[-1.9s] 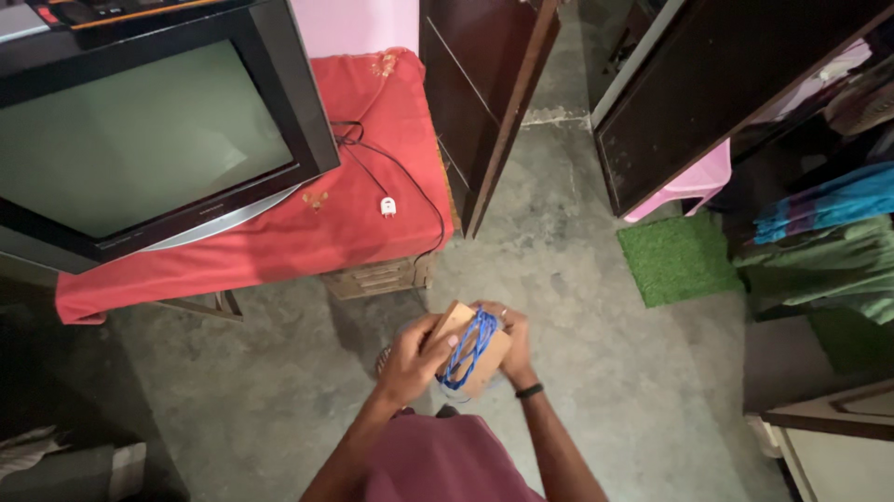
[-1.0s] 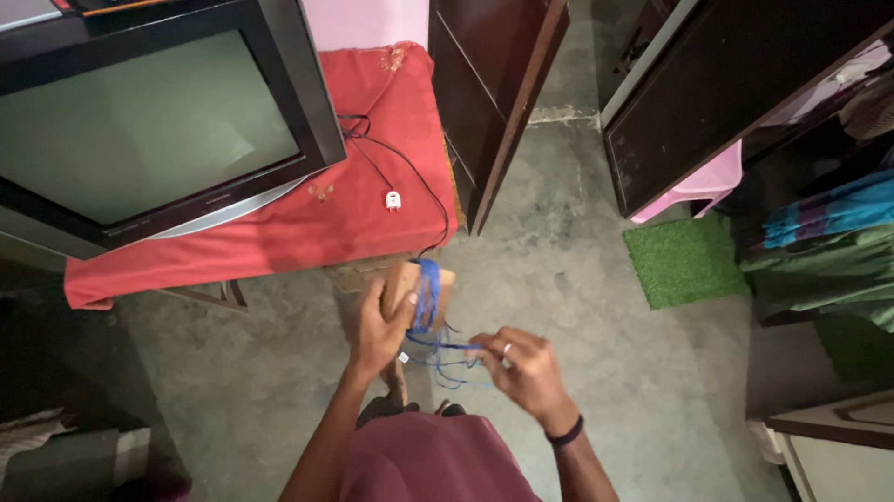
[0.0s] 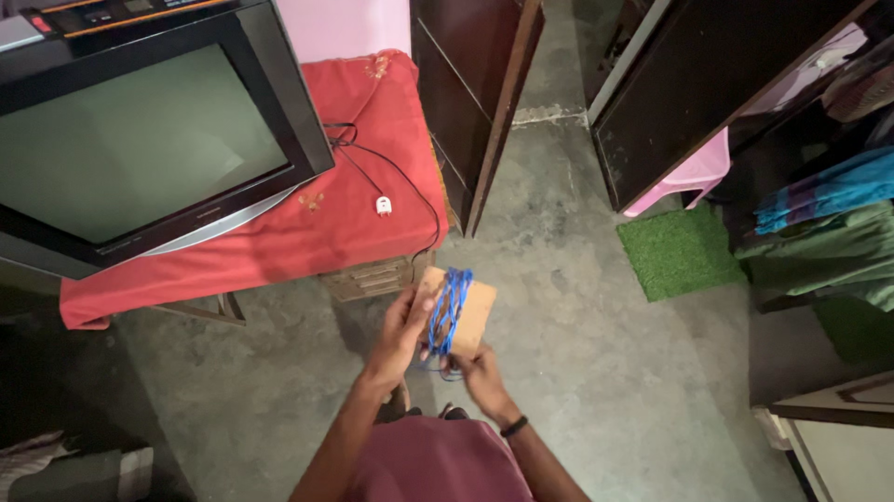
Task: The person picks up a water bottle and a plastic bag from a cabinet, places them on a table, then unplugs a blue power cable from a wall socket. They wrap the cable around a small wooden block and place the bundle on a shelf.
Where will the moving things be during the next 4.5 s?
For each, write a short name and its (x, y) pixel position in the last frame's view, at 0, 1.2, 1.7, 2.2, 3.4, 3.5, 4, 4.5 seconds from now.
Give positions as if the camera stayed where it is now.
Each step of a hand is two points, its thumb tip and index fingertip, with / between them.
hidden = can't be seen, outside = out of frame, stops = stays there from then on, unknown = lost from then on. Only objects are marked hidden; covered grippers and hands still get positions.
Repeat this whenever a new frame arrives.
wooden block wound with blue cable: (454, 312) (447, 337) (444, 362) (449, 334) (442, 324) (441, 329) (455, 348) (431, 295)
left hand: (428, 298)/(439, 296) (434, 328)/(438, 311) (421, 333)/(425, 350) (423, 317)/(443, 313) (439, 327)/(426, 296) (438, 330)/(426, 297) (431, 328)/(442, 313) (420, 306)/(410, 289)
right hand: (450, 345)/(437, 346) (472, 346)/(466, 334) (498, 320)/(481, 326) (465, 344)/(457, 336) (463, 341)/(468, 331) (473, 329)/(473, 322) (473, 312)/(471, 302) (422, 374)/(413, 369)

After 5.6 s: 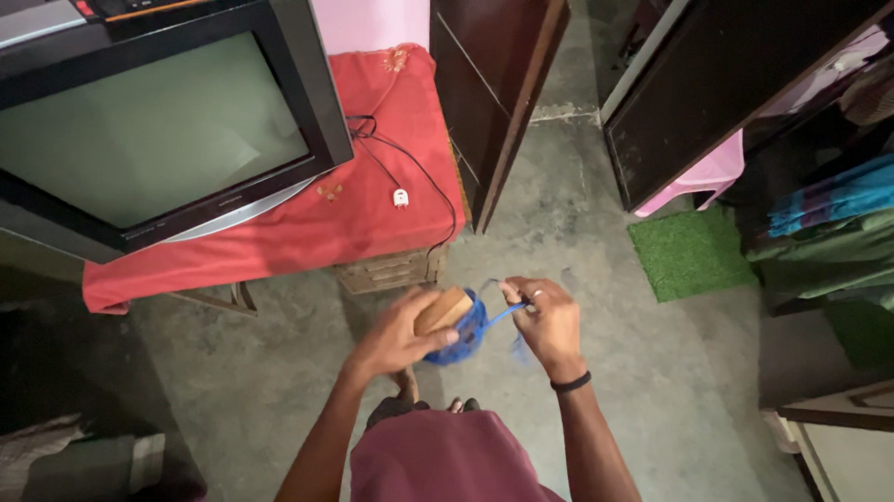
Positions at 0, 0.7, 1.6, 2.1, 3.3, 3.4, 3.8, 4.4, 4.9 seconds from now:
wooden block wound with blue cable: (453, 323) (425, 273) (442, 327) (442, 332) (376, 260) (385, 266) (428, 294) (445, 326) (457, 353)
left hand: (454, 337)/(438, 291) (402, 271)/(408, 269) (432, 323)/(435, 291) (404, 313)/(437, 285) (353, 264)/(357, 253) (372, 269)/(361, 264) (424, 300)/(401, 276) (434, 326)/(428, 293) (460, 363)/(463, 303)
right hand: (504, 288)/(517, 292) (423, 357)/(423, 345) (481, 309)/(500, 293) (471, 291)/(477, 303) (436, 352)/(438, 349) (430, 365)/(431, 359) (455, 349)/(463, 341) (466, 342)/(477, 324) (471, 353)/(489, 334)

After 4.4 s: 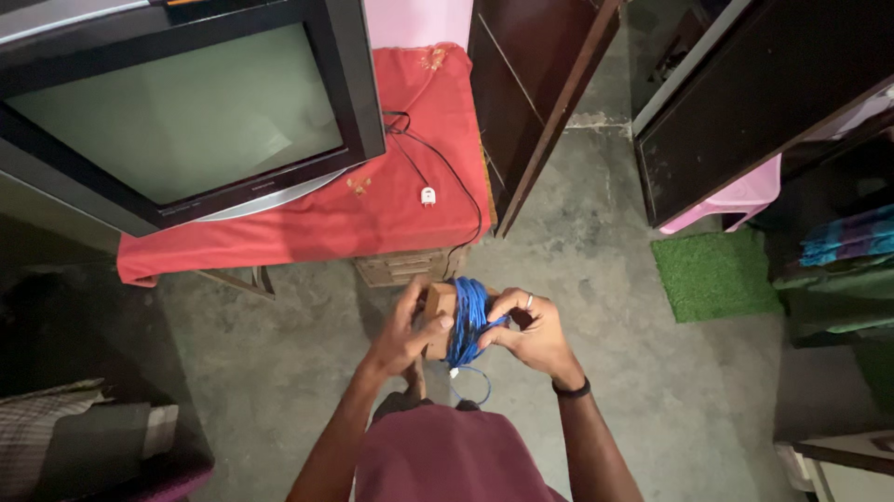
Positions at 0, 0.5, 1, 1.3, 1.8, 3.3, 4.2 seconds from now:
wooden block wound with blue cable: (460, 321) (470, 348) (467, 342) (480, 360) (444, 309) (482, 374) (479, 288)
left hand: (449, 320)/(444, 287) (473, 358)/(479, 299) (477, 374)/(476, 301) (468, 375)/(487, 310) (428, 298)/(429, 261) (481, 372)/(504, 332) (476, 277)/(467, 241)
right hand: (480, 338)/(492, 320) (484, 349)/(503, 331) (482, 344)/(502, 331) (499, 306)/(510, 297) (455, 343)/(452, 336) (507, 358)/(527, 335) (461, 368)/(459, 347)

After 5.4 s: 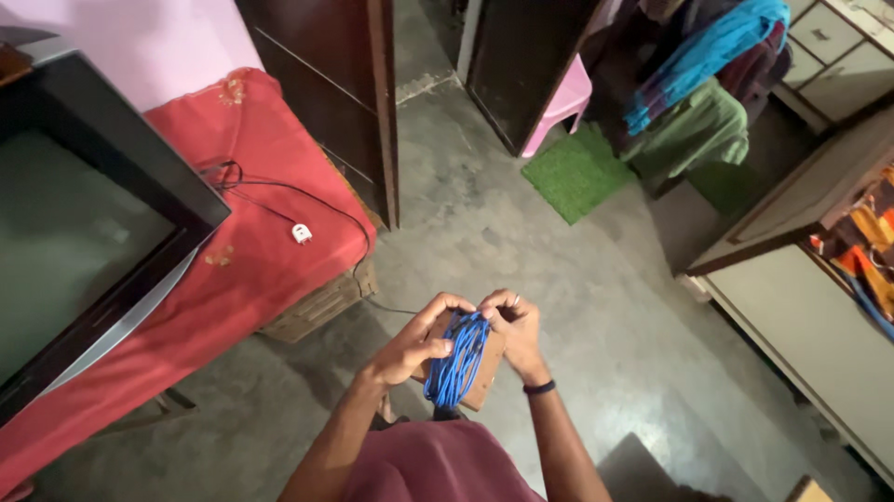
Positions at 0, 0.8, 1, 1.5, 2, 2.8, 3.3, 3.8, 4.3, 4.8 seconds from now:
wooden block wound with blue cable: (460, 358) (461, 294) (493, 292) (598, 316) (679, 318) (816, 218) (839, 172) outside outside outside
left hand: (450, 348)/(469, 311) (447, 289)/(426, 263) (487, 296)/(461, 262) (579, 323)/(587, 288) (674, 314)/(697, 299) (833, 179)/(845, 184) (784, 162)/(800, 165) outside/(893, 66) outside (882, 20)/(868, 9)
right hand: (480, 307)/(483, 309) (463, 365)/(463, 341) (497, 366)/(497, 345) (620, 338)/(634, 324) (708, 271)/(697, 297) (752, 252)/(759, 235) (806, 213)/(816, 211) (873, 162)/(872, 152) outside (867, 53)/(853, 39)

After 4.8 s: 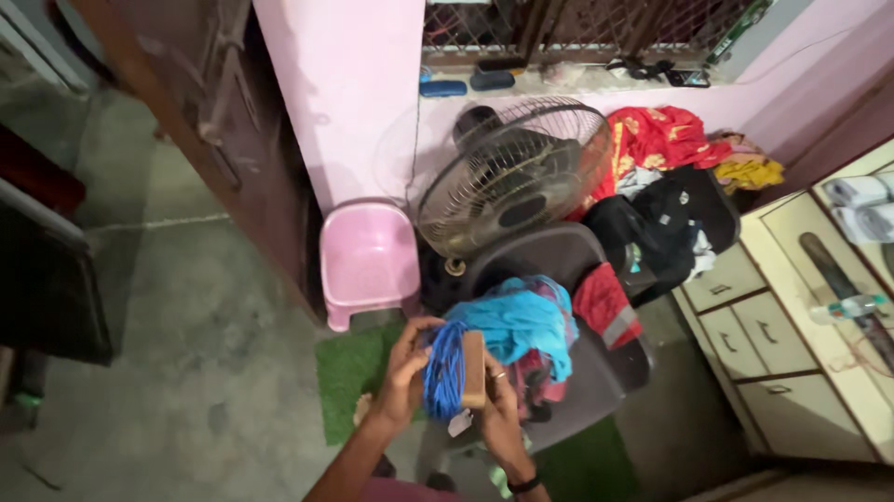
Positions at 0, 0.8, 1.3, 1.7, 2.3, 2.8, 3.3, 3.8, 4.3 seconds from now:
wooden block wound with blue cable: (454, 370) (333, 227) (355, 167) (403, 69) (425, 34) (414, 36) (409, 42) stops
left hand: (428, 355)/(441, 324) (349, 247)/(317, 216) (356, 209)/(349, 161) (323, 189)/(325, 165) (329, 231)/(328, 209) (324, 216)/(325, 205) (315, 186)/(316, 177) (319, 191)/(317, 188) (284, 218)/(295, 206)
right hand: (475, 382)/(476, 350) (377, 243)/(356, 237) (379, 198)/(366, 195) (413, 81)/(419, 90) (440, 28)/(430, 20) (415, 34)/(401, 31) (418, 98)/(407, 107) (342, 163)/(341, 163) (359, 177)/(319, 186)

